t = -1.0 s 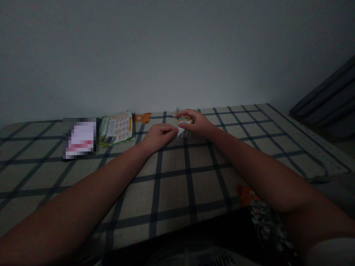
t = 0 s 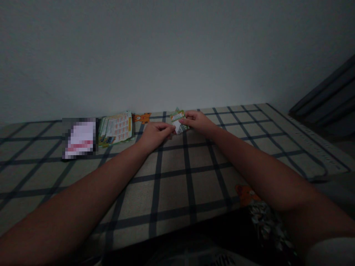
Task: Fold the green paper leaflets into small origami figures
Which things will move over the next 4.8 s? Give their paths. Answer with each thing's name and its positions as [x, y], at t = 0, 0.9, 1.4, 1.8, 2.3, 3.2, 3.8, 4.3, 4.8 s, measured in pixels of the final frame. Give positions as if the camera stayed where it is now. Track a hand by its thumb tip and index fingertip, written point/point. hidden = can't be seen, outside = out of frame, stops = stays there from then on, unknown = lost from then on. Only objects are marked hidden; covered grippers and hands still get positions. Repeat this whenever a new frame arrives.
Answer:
folded green and white paper leaflet: [179, 123] [179, 124] [180, 124] [180, 127] [182, 127] [179, 124] [177, 120] [174, 116] [174, 116]
right hand: [177, 122]/[178, 121] [179, 125]/[181, 124] [179, 123]/[183, 123] [178, 127]/[185, 125] [178, 119]/[185, 125] [176, 126]/[181, 128] [177, 127]/[180, 127] [176, 124]/[182, 129] [176, 124]/[182, 130]

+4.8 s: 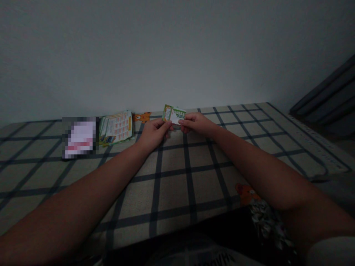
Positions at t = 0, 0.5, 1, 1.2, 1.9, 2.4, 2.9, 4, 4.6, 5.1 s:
folded green and white paper leaflet: [174, 115] [174, 117] [173, 114] [173, 114] [178, 121] [180, 125] [182, 127] [176, 115] [173, 128] [172, 126]
left hand: [173, 122]/[172, 129] [174, 123]/[172, 131] [173, 120]/[170, 128] [173, 120]/[170, 128] [179, 128]/[175, 136] [179, 131]/[177, 138] [180, 134]/[176, 141] [174, 118]/[174, 128] [172, 118]/[174, 121] [173, 122]/[172, 114]
right hand: [176, 123]/[182, 129] [177, 127]/[185, 130] [178, 125]/[182, 127] [178, 124]/[182, 126] [180, 124]/[182, 124] [181, 125]/[183, 125] [181, 123]/[186, 127] [178, 122]/[180, 119] [183, 130]/[178, 127] [179, 132]/[176, 127]

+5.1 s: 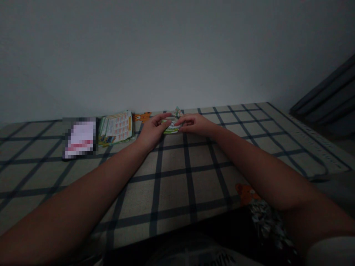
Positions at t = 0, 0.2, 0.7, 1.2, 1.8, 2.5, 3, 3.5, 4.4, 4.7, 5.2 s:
left hand: [173, 122]/[172, 114] [170, 122]/[171, 113] [175, 124]/[175, 115] [174, 124]/[172, 113] [176, 123]/[174, 121] [175, 121]/[174, 119] [175, 121]/[175, 120] [174, 120]/[173, 119] [174, 121]/[173, 120] [176, 126]/[174, 125] [175, 122]/[173, 121]
right hand: [179, 132]/[176, 127] [178, 130]/[176, 129] [178, 125]/[178, 120] [177, 125]/[178, 123] [177, 126]/[180, 126] [178, 121]/[182, 126] [178, 121]/[181, 123] [178, 118]/[181, 122] [179, 119]/[182, 121] [180, 119]/[182, 122] [177, 121]/[179, 123]

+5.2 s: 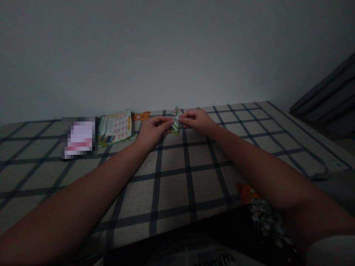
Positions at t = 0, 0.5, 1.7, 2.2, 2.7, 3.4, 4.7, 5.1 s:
left hand: [175, 121]/[173, 121] [175, 122]/[174, 123] [174, 121]/[169, 123] [177, 123]/[174, 128] [175, 122]/[172, 127] [171, 120]/[169, 127] [173, 118]/[172, 122] [171, 118]/[173, 115]
right hand: [177, 120]/[179, 123] [177, 120]/[182, 122] [177, 124]/[181, 126] [176, 128]/[179, 130] [175, 129]/[181, 132] [176, 127]/[182, 130] [177, 121]/[183, 126] [178, 119]/[183, 124]

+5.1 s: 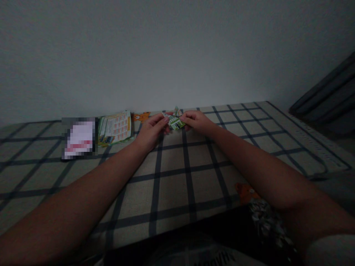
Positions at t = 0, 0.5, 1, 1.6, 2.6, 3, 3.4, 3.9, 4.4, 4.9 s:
folded green and white paper leaflet: [175, 122] [175, 121] [175, 122] [174, 121] [175, 125] [175, 124] [175, 124] [174, 122] [174, 125] [176, 131]
left hand: [171, 118]/[173, 116] [174, 119]/[174, 118] [174, 123]/[167, 124] [178, 126]/[174, 126] [179, 130]/[176, 128] [178, 131]/[176, 127] [178, 129]/[176, 126] [176, 125]/[173, 126] [176, 127]/[174, 130] [177, 128]/[174, 134]
right hand: [178, 119]/[182, 125] [176, 121]/[173, 122] [175, 123]/[182, 119] [175, 123]/[183, 120] [176, 125]/[177, 123] [176, 124]/[178, 123] [176, 124]/[178, 122] [176, 120]/[181, 118] [176, 124]/[179, 122] [174, 128]/[176, 128]

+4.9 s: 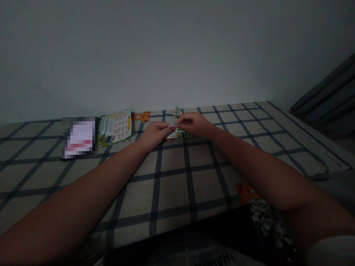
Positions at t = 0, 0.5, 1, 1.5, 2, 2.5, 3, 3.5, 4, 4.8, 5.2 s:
folded green and white paper leaflet: [177, 131] [176, 131] [175, 132] [175, 129] [173, 122] [169, 121] [171, 122] [172, 124] [172, 126] [174, 131] [177, 133]
left hand: [178, 128]/[175, 134] [178, 127]/[175, 133] [178, 127]/[173, 135] [176, 124]/[175, 131] [174, 120]/[173, 123] [171, 118]/[172, 120] [171, 118]/[171, 120] [174, 121]/[173, 122] [177, 124]/[175, 127] [178, 128]/[174, 131] [179, 132]/[176, 135]
right hand: [175, 127]/[176, 127] [175, 127]/[174, 126] [175, 127]/[176, 126] [177, 123]/[172, 118] [182, 120]/[176, 117] [178, 122]/[177, 119] [176, 125]/[174, 118] [175, 129]/[173, 122] [176, 126]/[176, 127] [175, 125]/[176, 121] [176, 126]/[175, 112]

